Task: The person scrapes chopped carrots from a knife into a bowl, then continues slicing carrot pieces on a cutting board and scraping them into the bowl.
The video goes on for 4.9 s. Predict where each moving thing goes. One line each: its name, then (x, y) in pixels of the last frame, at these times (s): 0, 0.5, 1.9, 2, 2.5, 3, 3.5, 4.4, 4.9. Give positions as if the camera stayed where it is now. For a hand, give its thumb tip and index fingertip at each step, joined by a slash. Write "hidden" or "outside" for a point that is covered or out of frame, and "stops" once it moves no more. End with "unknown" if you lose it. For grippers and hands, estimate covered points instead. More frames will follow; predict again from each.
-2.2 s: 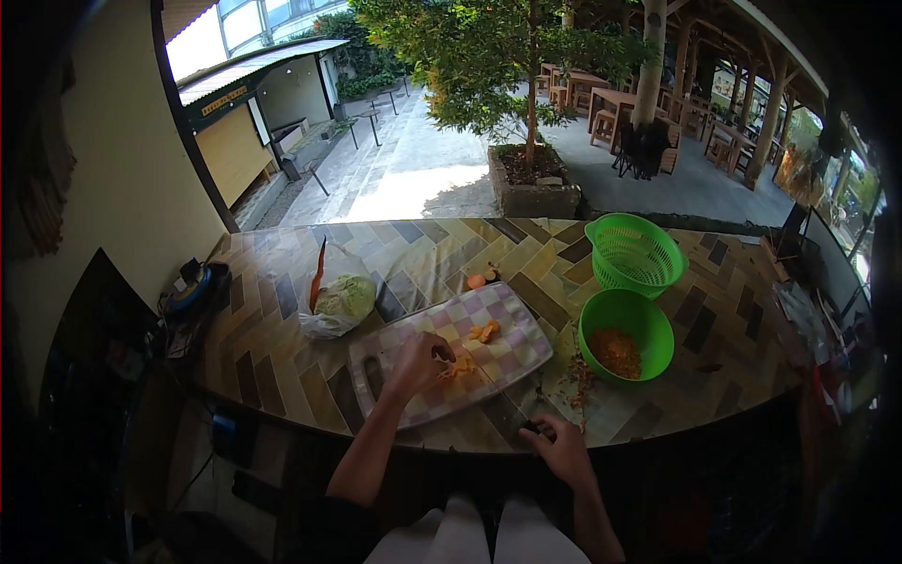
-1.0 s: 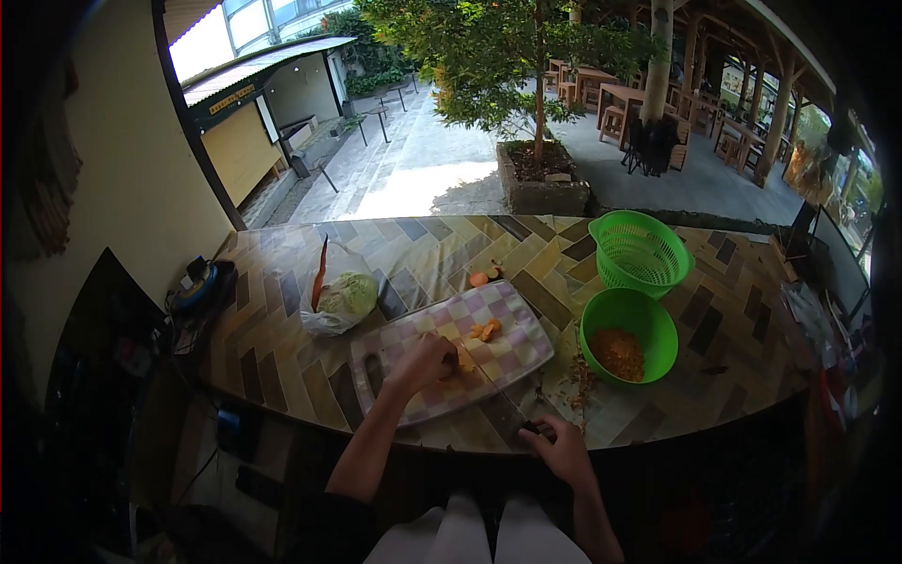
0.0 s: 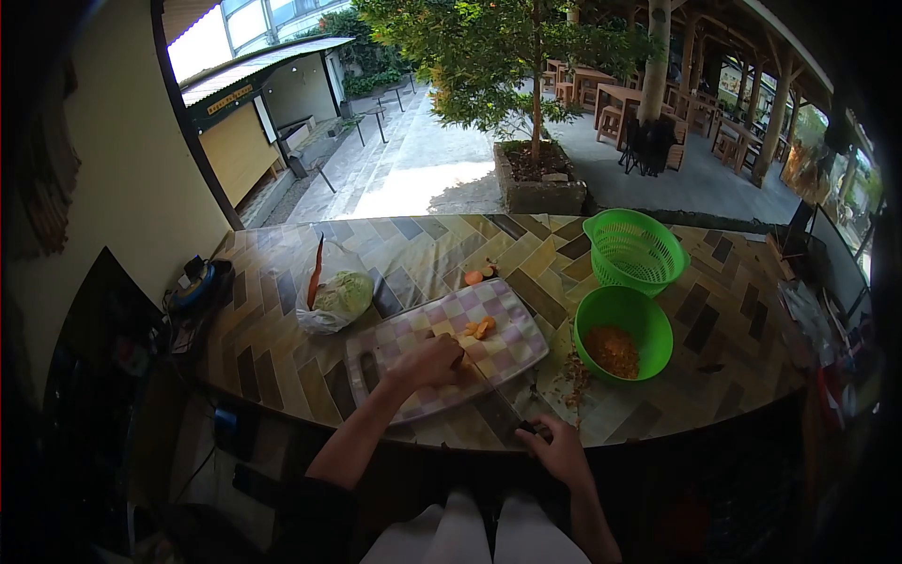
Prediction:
large kitchen knife: (502, 412) (503, 413) (479, 400) (478, 400) (475, 397) (470, 392) (467, 388) (448, 370) (447, 374)
bunch of cut carrot pieces: (458, 367) (459, 370) (435, 368) (435, 368) (434, 368) (434, 369) (438, 371) (436, 366) (439, 363)
left hand: (454, 375)/(450, 368) (455, 394)/(451, 387) (435, 379)/(437, 369) (437, 378)/(438, 368) (429, 378)/(428, 368) (426, 375)/(424, 363) (433, 377)/(436, 367) stops
right hand: (518, 434)/(529, 427) (519, 435)/(529, 428) (498, 433)/(509, 433) (497, 432)/(507, 432) (492, 424)/(505, 423) (492, 419)/(504, 419) (488, 418)/(500, 422) (466, 397)/(479, 400) (465, 402)/(479, 408)

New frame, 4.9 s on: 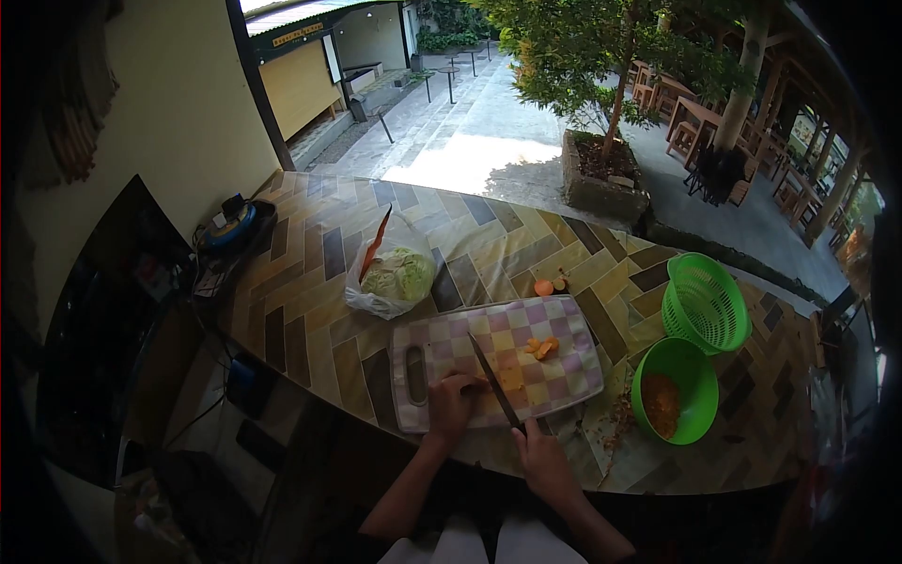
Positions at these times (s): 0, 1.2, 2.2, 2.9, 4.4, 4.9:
large kitchen knife: (502, 396) (495, 396) (491, 392) (512, 390) (553, 397) (525, 402)
left hand: (480, 388)/(487, 382) (477, 393)/(481, 382) (474, 393)/(478, 384) (474, 388)/(478, 379) (473, 387)/(468, 368) (481, 386)/(483, 372)
right hand: (515, 431)/(525, 437) (506, 427)/(518, 430) (503, 419)/(514, 418) (531, 427)/(543, 418) (571, 429)/(573, 440) (546, 423)/(544, 443)

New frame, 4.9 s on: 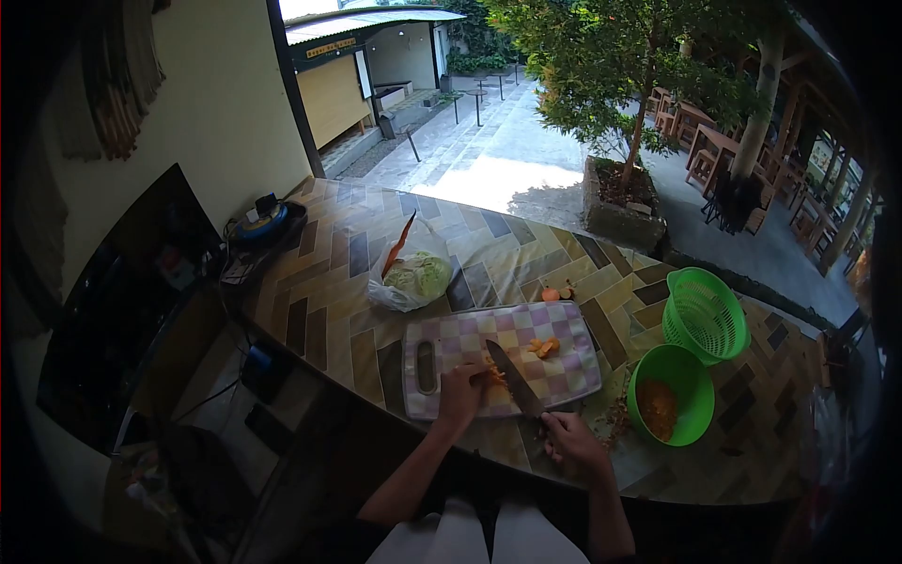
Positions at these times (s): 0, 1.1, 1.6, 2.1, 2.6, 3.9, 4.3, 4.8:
large kitchen knife: (524, 395) (693, 425) (700, 425) (572, 412) (542, 398) (551, 397) (539, 397) (520, 418)
bunch of cut carrot pieces: (493, 375) (674, 404) (672, 425) hidden hidden hidden hidden hidden
left hand: (485, 377)/(488, 364) (668, 396)/(670, 391) (673, 423)/(680, 414) (513, 354)/(508, 349) (490, 380)/(495, 369) (471, 369)/(474, 357) (487, 392)/(487, 377) (491, 386)/(494, 376)
right hand: (543, 415)/(541, 435) (693, 461)/(684, 478) (697, 455)/(680, 470) (593, 444)/(594, 445) (566, 422)/(578, 418) (568, 424)/(579, 423) (556, 423)/(556, 441) (535, 434)/(536, 453)

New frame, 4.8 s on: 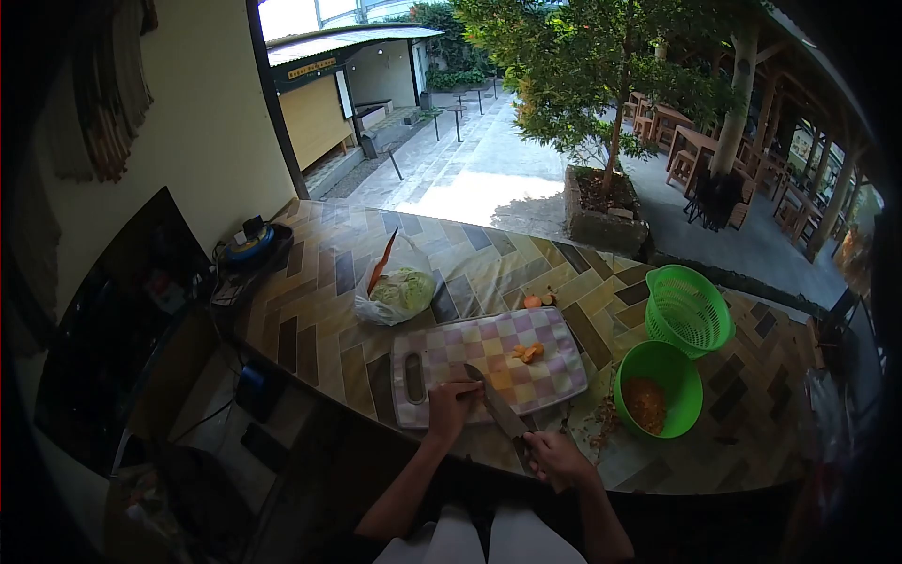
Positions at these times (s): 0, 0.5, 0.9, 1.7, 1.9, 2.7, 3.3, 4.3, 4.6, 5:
large kitchen knife: (509, 422) (572, 411) (673, 425) (674, 421) (676, 417) (526, 409) (519, 409) (534, 426) (607, 414) (677, 436)
small heap of diced carrot: (476, 393) (546, 373) (665, 389) (658, 424) hidden hidden hidden hidden hidden hidden
left hand: (479, 392)/(480, 382) (550, 376)/(554, 367) (659, 393)/(661, 385) (653, 417)/(663, 410) (632, 417)/(644, 409) (452, 376)/(457, 366) (472, 405)/(469, 392) (488, 393)/(493, 385) (580, 374)/(584, 364) (656, 396)/(666, 383)
right hand: (525, 436)/(527, 455) (591, 436)/(580, 459) (673, 461)/(663, 480) (673, 455)/(661, 476) (673, 453)/(660, 473) (549, 437)/(553, 448) (543, 432)/(552, 434) (561, 439)/(562, 461) (630, 448)/(618, 471) (679, 476)/(667, 492)

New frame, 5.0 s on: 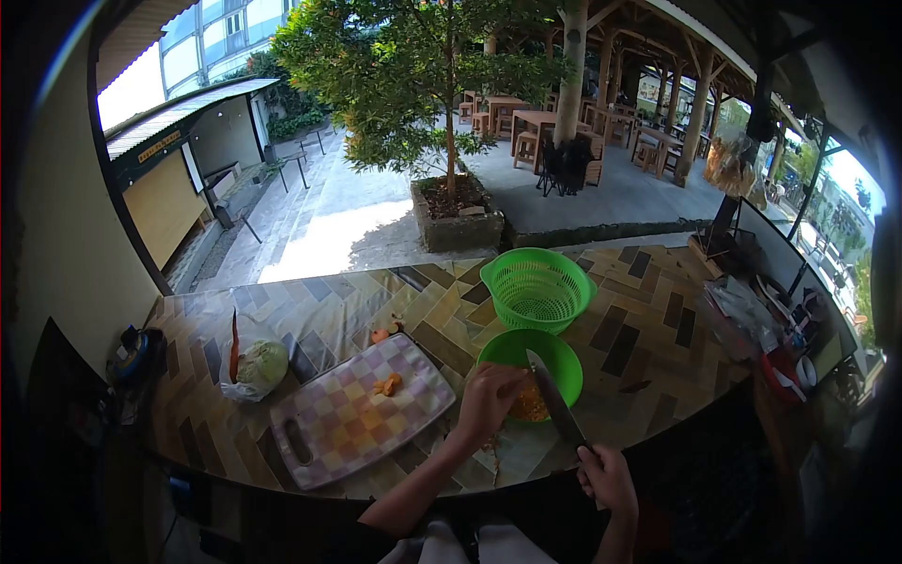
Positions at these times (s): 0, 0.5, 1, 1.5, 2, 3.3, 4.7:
large kitchen knife: (561, 413) (529, 411) (424, 445) (407, 452) (410, 454) (478, 440) (552, 398)
left hand: (519, 386)/(524, 371) (476, 396)/(475, 386) (358, 453)/(355, 439) (356, 451)/(359, 441) (345, 440)/(340, 433) (420, 388)/(420, 378) (444, 389)/(442, 377)
right hand: (581, 449)/(578, 466) (552, 446)/(551, 463) (460, 466)/(468, 478) (446, 472)/(457, 482) (447, 475)/(459, 487) (509, 465)/(506, 482) (558, 440)/(558, 454)

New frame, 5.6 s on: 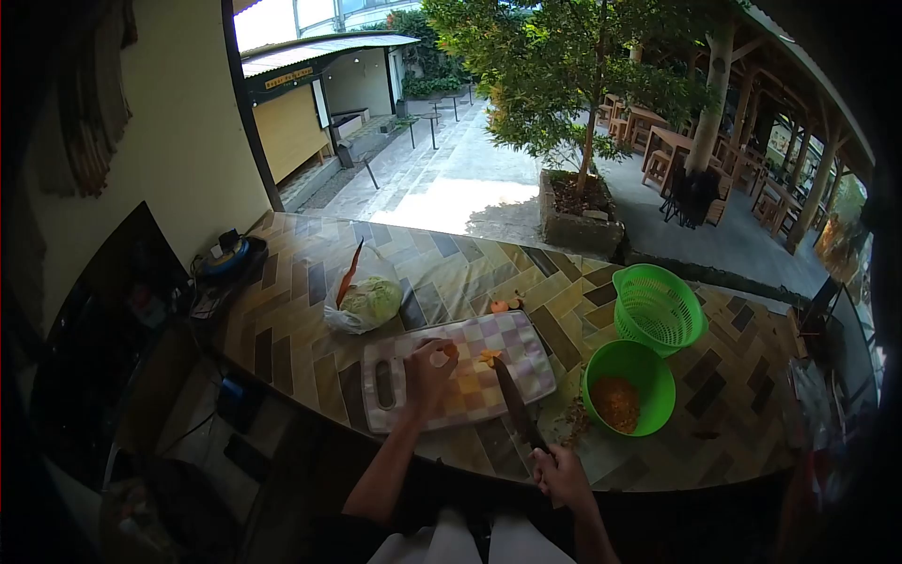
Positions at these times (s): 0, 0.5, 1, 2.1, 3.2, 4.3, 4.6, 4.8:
large kitchen knife: (521, 419) (505, 390) (484, 397) (475, 389) (467, 385) stops
carrot slice: (451, 358) (460, 387) stops
left hand: (454, 355)/(451, 342) (464, 391)/(464, 380) (464, 384)/(464, 378) (460, 387)/(464, 379) stops
right hand: (536, 451)/(532, 462) (515, 418)/(524, 424) (495, 429)/(507, 431) (478, 423)/(491, 422) (475, 413)/(487, 413) (473, 411)/(485, 411) (472, 415)/(485, 415) (466, 409)/(479, 407)

